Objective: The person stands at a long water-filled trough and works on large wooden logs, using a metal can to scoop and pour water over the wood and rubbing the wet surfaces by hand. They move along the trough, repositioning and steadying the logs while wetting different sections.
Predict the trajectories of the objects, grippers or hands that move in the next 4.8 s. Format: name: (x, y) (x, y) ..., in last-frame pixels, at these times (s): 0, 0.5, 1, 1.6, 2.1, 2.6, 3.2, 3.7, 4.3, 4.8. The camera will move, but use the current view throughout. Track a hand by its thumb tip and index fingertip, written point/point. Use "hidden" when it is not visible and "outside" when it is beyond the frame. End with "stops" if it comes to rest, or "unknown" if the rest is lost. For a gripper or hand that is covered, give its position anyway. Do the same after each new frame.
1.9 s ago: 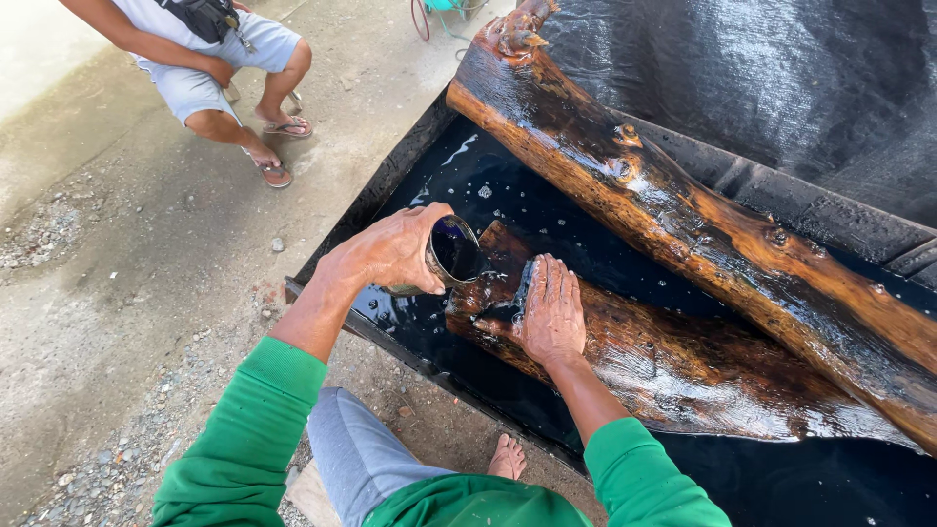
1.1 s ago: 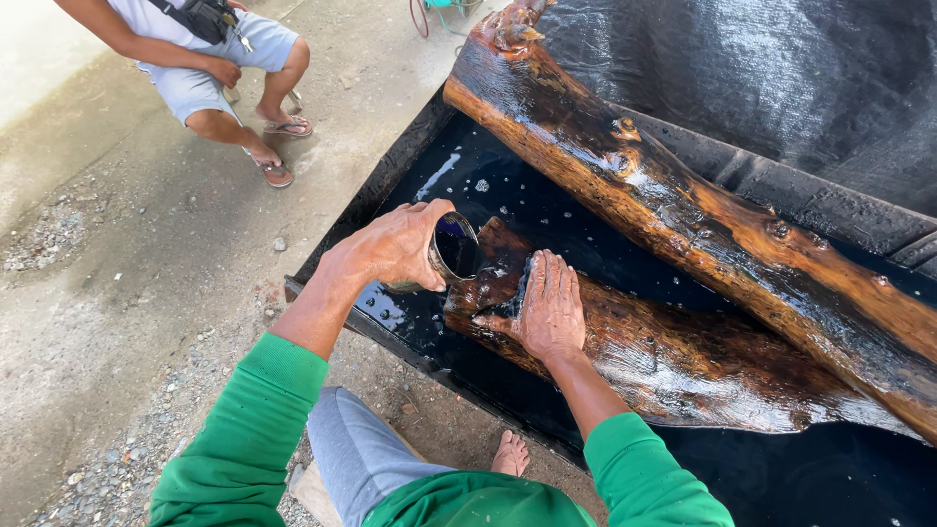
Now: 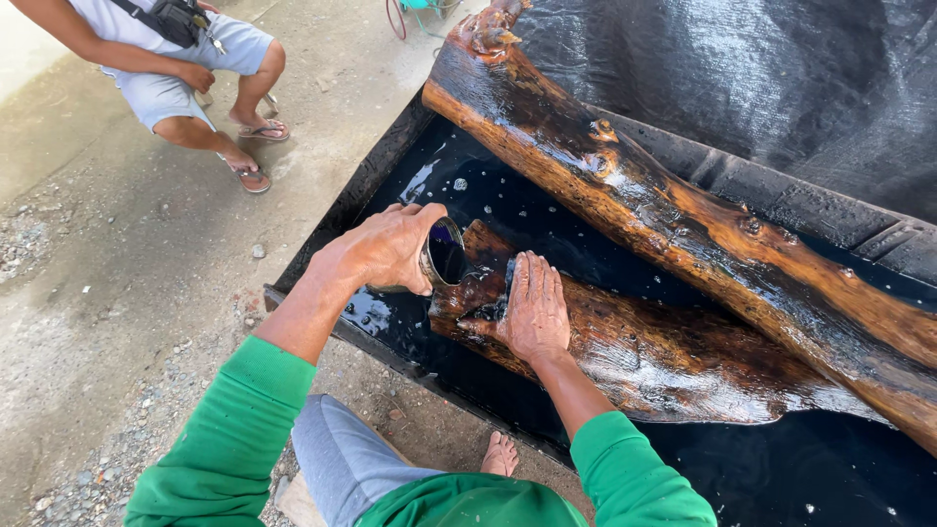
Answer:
metal can: (435, 253) (440, 254) (443, 256) (441, 258) (440, 243) (407, 270) (419, 281) (403, 264) (423, 259) (426, 259)
left hand: (422, 297)/(440, 213) (426, 297)/(446, 218) (428, 296)/(451, 224) (431, 291)/(459, 226) (434, 287)/(435, 202) (405, 299)/(398, 247) (417, 314)/(416, 261) (410, 295)/(388, 231) (416, 302)/(416, 222) (410, 301)/(419, 216)
right hand: (467, 330)/(526, 253) (473, 330)/(530, 256) (467, 327)/(527, 250) (498, 322)/(527, 255) (487, 325)/(525, 254) (465, 332)/(526, 254) (462, 332)/(524, 255) (462, 331)/(524, 254) (458, 322)/(522, 249) (441, 313)/(504, 239)

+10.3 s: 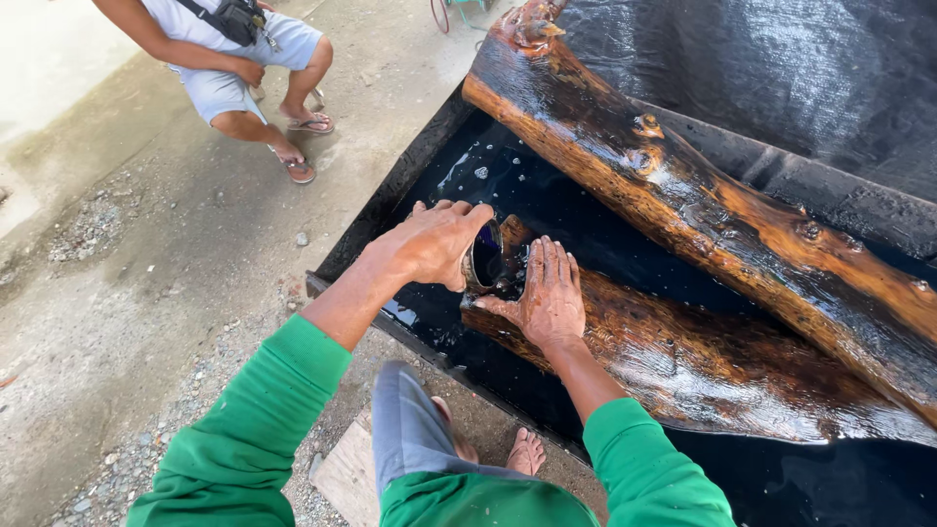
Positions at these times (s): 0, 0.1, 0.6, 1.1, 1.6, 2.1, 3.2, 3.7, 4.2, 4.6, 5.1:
metal can: (477, 256) (479, 255) (446, 258) (423, 288) (428, 291) (443, 284) (449, 278) (429, 268) (445, 272) (454, 271) (464, 268)
short thick wooden log: (675, 360) (677, 361) (673, 347) (649, 347) (649, 347) (649, 347) (643, 353) (657, 354) (662, 358) stops
left hand: (455, 292)/(483, 216) (455, 291)/(482, 219) (441, 294)/(437, 223) (437, 317)/(408, 260) (440, 317)/(423, 266) (440, 315)/(433, 256) (442, 309)/(442, 252) (427, 303)/(422, 238) (438, 314)/(438, 229) (445, 313)/(450, 229) (455, 311)/(461, 223)
right hand: (480, 306)/(541, 239) (482, 307)/(542, 240) (602, 384)/(649, 319) (530, 361)/(563, 316) (533, 390)/(562, 358) (599, 418)/(647, 394) (592, 405)/(642, 384) (572, 381)/(652, 324) (569, 383)/(648, 323) stops

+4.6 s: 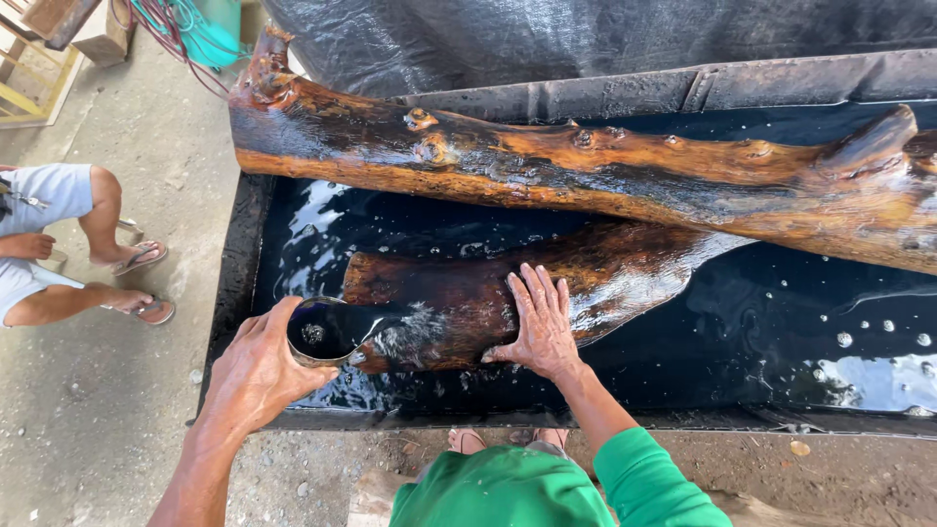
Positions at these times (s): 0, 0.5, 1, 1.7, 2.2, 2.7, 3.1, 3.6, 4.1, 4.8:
metal can: (321, 332) (330, 324) (343, 324) (335, 322) (336, 318) (289, 345) (321, 349) (297, 313) (237, 169) (298, 121)
left hand: (334, 375)/(295, 299) (343, 366)/(304, 286) (345, 361)/(320, 303) (357, 355)/(330, 296) (354, 357)/(326, 301) (314, 348)/(244, 323) (347, 351)/(307, 318) (321, 315)/(264, 295) (262, 200)/(196, 152) (313, 157)/(290, 89)

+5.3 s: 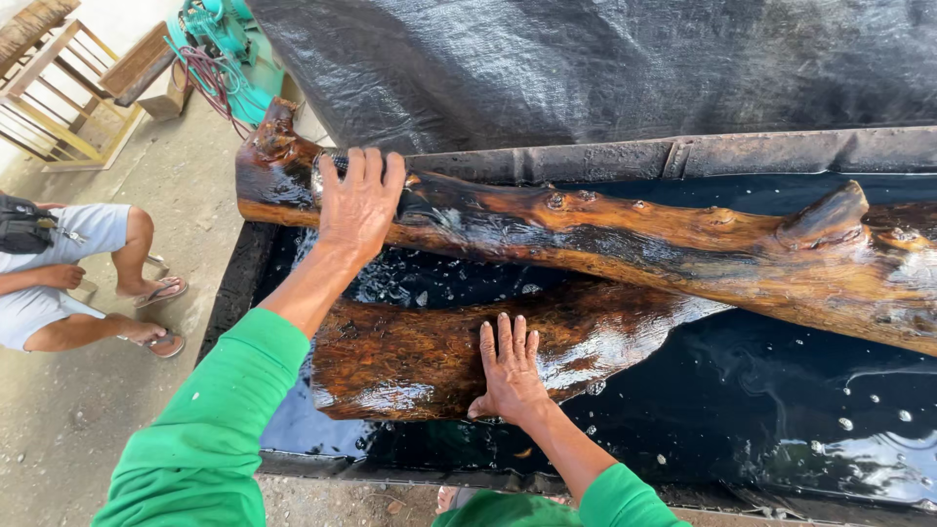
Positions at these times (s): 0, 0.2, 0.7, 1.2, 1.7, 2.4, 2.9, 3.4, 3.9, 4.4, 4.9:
metal can: (356, 180) (361, 184) (276, 367) (315, 370) (273, 345) (340, 206) (351, 197) (374, 198) (455, 200) (505, 188) (246, 325)
left hand: (376, 196)/(389, 155) (365, 206)/(362, 156) (296, 380)/(251, 350) (321, 391)/(304, 339) (291, 360)/(247, 324) (356, 242)/(322, 184) (373, 224)/(344, 178) (390, 232)/(368, 174) (474, 213)/(482, 168) (529, 203)/(547, 145) (277, 333)/(216, 310)
right hand: (468, 417)/(488, 324) (470, 417)/(489, 324) (477, 418)/(494, 324) (537, 332)/(554, 273) (621, 264)/(654, 206) (617, 264)/(646, 204) (608, 263)/(636, 205) (605, 264)/(634, 206) (601, 265)/(632, 203) (628, 244)/(633, 192) (611, 263)/(640, 204)

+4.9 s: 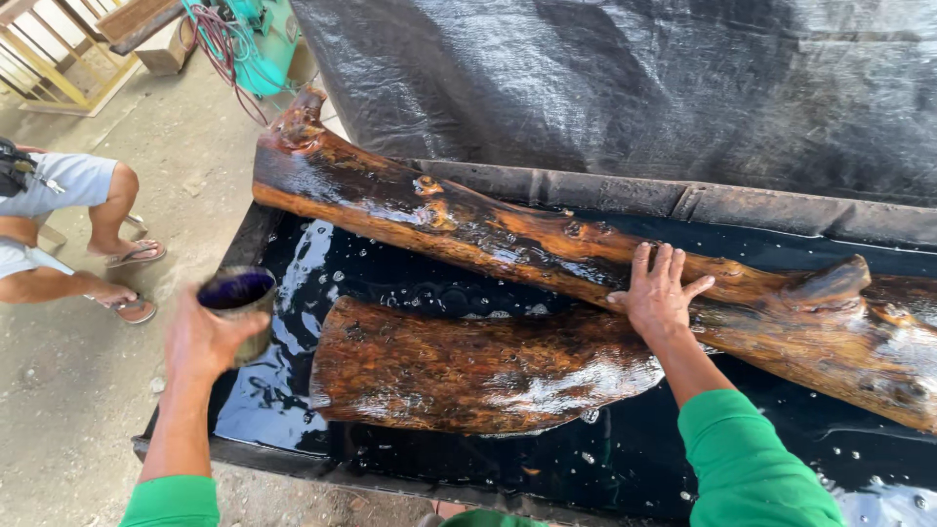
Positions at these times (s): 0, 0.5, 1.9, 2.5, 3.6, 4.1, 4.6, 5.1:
metal can: (239, 309) (299, 377) (264, 295) (532, 251) (721, 272) (732, 276) (723, 282) (719, 284)
left hand: (270, 322)/(210, 289) (321, 370)/(282, 348) (294, 317)/(233, 281) (537, 282)/(512, 217) (709, 307)/(707, 245) (723, 312)/(718, 250) (720, 314)/(725, 257) (713, 311)/(727, 258)
right hand: (611, 296)/(647, 243) (618, 299)/(656, 246) (604, 297)/(637, 244) (720, 343)/(747, 286) (763, 359)/(846, 288) (764, 362)/(850, 292) (760, 363)/(849, 293) (756, 364)/(845, 292)

